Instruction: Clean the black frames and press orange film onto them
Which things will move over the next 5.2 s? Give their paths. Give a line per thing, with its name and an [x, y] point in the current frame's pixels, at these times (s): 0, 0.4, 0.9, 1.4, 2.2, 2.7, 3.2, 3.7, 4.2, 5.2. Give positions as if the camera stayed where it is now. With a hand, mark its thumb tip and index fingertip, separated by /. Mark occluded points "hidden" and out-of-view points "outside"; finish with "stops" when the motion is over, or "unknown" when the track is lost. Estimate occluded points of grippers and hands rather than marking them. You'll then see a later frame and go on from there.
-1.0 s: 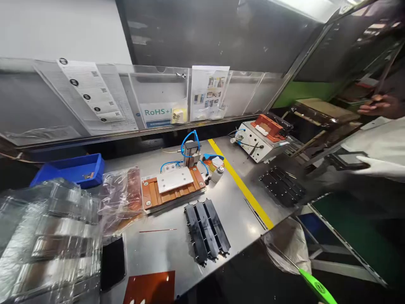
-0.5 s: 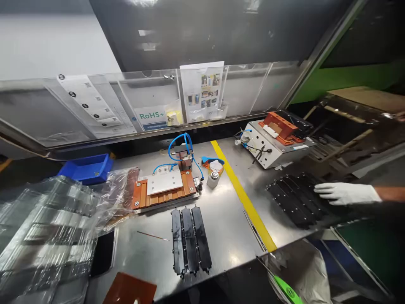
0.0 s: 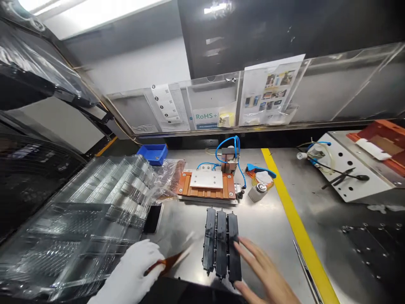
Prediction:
orange film: [166, 264] [200, 249] [197, 245] [205, 247] [266, 208] [217, 232] [214, 206] [211, 190] [211, 186] [210, 185]
orange film: hidden hidden hidden hidden [172, 233] [179, 226] stops
clear plastic backing sheet: [177, 256] [198, 244] [194, 237] [200, 242] [177, 228] [184, 220] stops
left hand: [160, 266]/[161, 266] [178, 247]/[185, 240] [187, 231]/[192, 232] [190, 234]/[190, 239] [160, 222]/[162, 227] [196, 213]/[200, 215] [188, 186]/[189, 191] [192, 178]/[189, 183] [192, 177]/[188, 180] unknown

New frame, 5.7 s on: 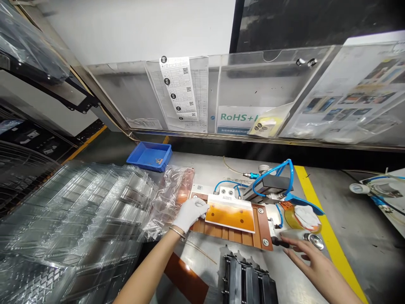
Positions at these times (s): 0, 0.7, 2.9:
black plastic frame: [232, 279] [232, 279] [225, 207]
left hand: [210, 206]/[207, 209] [197, 208]/[195, 212] [242, 241]/[241, 222]
right hand: [283, 248]/[280, 239] [299, 257]/[295, 244] [292, 279]/[281, 261]

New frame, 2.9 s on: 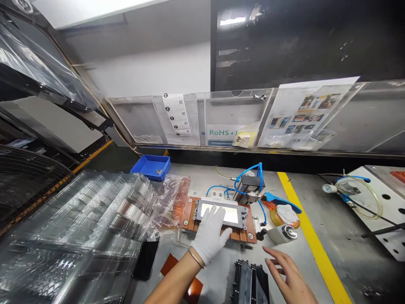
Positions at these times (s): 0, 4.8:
black plastic frame: [221, 214] outside
right hand: [269, 260]/[263, 250] outside

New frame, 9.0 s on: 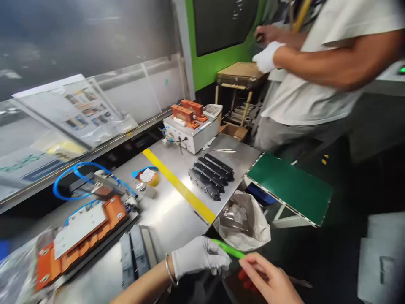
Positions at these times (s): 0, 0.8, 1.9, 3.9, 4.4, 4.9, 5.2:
orange film: hidden [38, 303] [75, 238] [67, 244] hidden hidden hidden
black plastic frame: [128, 258] [128, 258] [128, 258] [81, 264] [74, 242] [65, 242] [71, 240]
left hand: [226, 258]/[227, 263] outside [58, 250]/[51, 259] [79, 275]/[88, 264] [75, 255]/[85, 246] [74, 248]/[82, 235] [91, 241]/[85, 228]
right hand: [229, 264]/[229, 271] [84, 268]/[100, 271] [99, 219]/[110, 219] unknown

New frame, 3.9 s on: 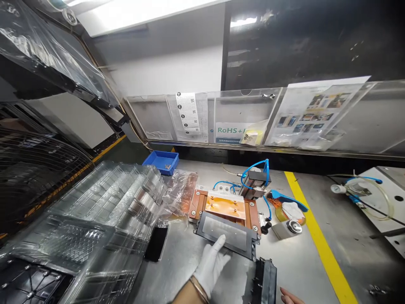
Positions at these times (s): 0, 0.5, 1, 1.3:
black plastic frame: [226, 235] [226, 209] [225, 205] [225, 205]
left hand: [230, 250]/[231, 243] [228, 224]/[227, 218] [232, 220]/[234, 210] [240, 225]/[234, 204]

